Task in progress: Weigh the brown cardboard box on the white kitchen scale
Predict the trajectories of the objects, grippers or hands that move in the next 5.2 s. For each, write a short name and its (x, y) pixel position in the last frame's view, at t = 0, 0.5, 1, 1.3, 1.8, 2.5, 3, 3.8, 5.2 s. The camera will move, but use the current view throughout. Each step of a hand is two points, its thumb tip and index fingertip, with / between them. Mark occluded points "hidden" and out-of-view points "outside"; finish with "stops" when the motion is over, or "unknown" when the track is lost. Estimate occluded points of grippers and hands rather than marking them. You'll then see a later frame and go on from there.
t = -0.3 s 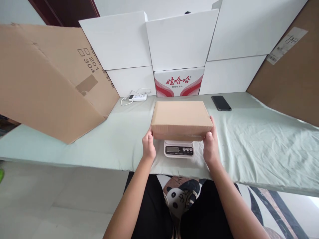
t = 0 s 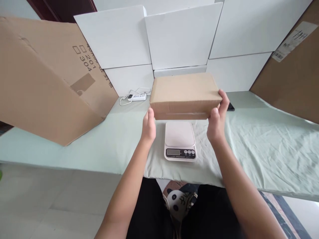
small brown cardboard box: (185, 96) (180, 105) (180, 105) (180, 105) (180, 105) (181, 103) (184, 103) (182, 120) (182, 122)
left hand: (150, 108)/(159, 102) (158, 107)/(163, 106) (148, 106)/(152, 105) (143, 106)/(147, 104) (148, 106)/(153, 104) (162, 108)/(163, 106) (161, 124)/(159, 112) (158, 134)/(159, 123) (156, 136)/(159, 128)
right hand: (211, 110)/(216, 90) (195, 110)/(199, 101) (206, 105)/(213, 98) (214, 104)/(219, 99) (210, 104)/(212, 99) (194, 109)/(199, 97) (201, 124)/(220, 100) (196, 136)/(212, 115) (199, 137)/(211, 117)

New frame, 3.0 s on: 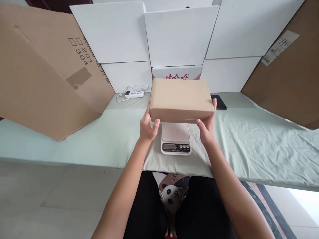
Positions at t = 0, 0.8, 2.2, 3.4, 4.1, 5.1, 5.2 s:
small brown cardboard box: (181, 100) (178, 117) stops
left hand: (159, 119)/(157, 108) (156, 129)/(157, 119) (154, 131)/(157, 124) (152, 128)/(156, 121) stops
right hand: (196, 120)/(214, 98) (191, 131)/(206, 112) (194, 132)/(205, 114) (197, 131)/(206, 114) (199, 131)/(207, 113) (202, 131)/(207, 114) (202, 131)/(207, 114)

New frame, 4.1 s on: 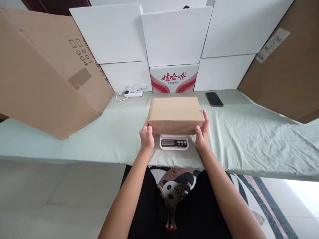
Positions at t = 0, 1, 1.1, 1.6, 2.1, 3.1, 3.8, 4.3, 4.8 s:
small brown cardboard box: (175, 116) (176, 116) (176, 116) (176, 116) (175, 116) (176, 99) (175, 102) stops
left hand: (150, 125)/(155, 119) (149, 124)/(155, 120) (149, 124)/(155, 120) (150, 125)/(155, 120) (149, 123)/(156, 124) (150, 100)/(160, 104) unknown
right hand: (195, 127)/(203, 110) (198, 126)/(202, 111) (198, 126)/(203, 111) (198, 126)/(201, 111) (196, 125)/(201, 111) (188, 104)/(193, 95) (192, 104)/(197, 96) (191, 104)/(194, 96) (190, 105)/(192, 96)

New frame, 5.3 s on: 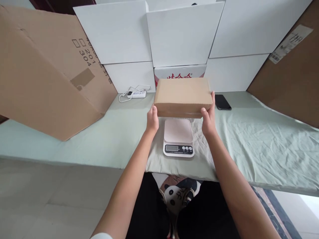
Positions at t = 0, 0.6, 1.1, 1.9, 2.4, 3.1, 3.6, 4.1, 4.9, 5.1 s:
small brown cardboard box: (183, 98) (182, 119) (182, 120) (181, 119) (182, 108) (180, 103) (180, 105) (180, 104) (182, 118) (181, 119)
left hand: (153, 105)/(162, 102) (151, 131)/(162, 124) (151, 132)/(161, 127) (150, 131)/(157, 122) (148, 118)/(159, 110) (156, 105)/(165, 105) (150, 106)/(154, 105) (157, 106)/(165, 107) (152, 134)/(160, 122) (151, 134)/(160, 122)
right hand: (200, 110)/(209, 91) (203, 132)/(208, 114) (202, 133)/(208, 115) (205, 133)/(214, 115) (211, 119)/(214, 101) (197, 107)/(200, 98) (201, 107)/(206, 99) (199, 108)/(199, 100) (208, 134)/(213, 115) (206, 134)/(210, 115)

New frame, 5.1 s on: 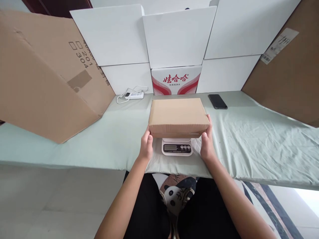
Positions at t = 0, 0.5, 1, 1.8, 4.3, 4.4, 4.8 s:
small brown cardboard box: (178, 118) (179, 119) (179, 119) (179, 119) (178, 104) (177, 104) (178, 99)
left hand: (149, 134)/(158, 123) (151, 135)/(157, 123) (151, 134)/(158, 122) (148, 133)/(156, 122) (153, 105)/(161, 105) (154, 105)/(162, 106) (154, 105)/(160, 102)
right hand: (203, 132)/(207, 114) (203, 133)/(206, 116) (204, 133)/(205, 116) (210, 131)/(208, 115) unknown

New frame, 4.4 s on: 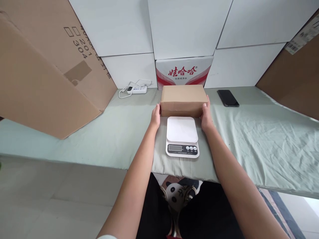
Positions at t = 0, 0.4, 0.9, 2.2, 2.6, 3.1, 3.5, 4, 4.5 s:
small brown cardboard box: (183, 100) (185, 95) (189, 109) (186, 116) stops
left hand: (158, 101)/(166, 102) (158, 102)/(165, 98) (151, 124)/(163, 114) (152, 129)/(161, 118) (149, 127)/(154, 114) (152, 129)/(163, 120) (153, 129)/(162, 119) (151, 128)/(158, 116) (151, 128)/(160, 117)
right hand: (204, 104)/(203, 96) (206, 103)/(210, 88) (213, 127)/(225, 104) (209, 131)/(218, 111) (228, 126)/(234, 111) (220, 125)/(210, 112) (221, 123)/(205, 114) (223, 123)/(208, 111) (224, 122)/(211, 110)

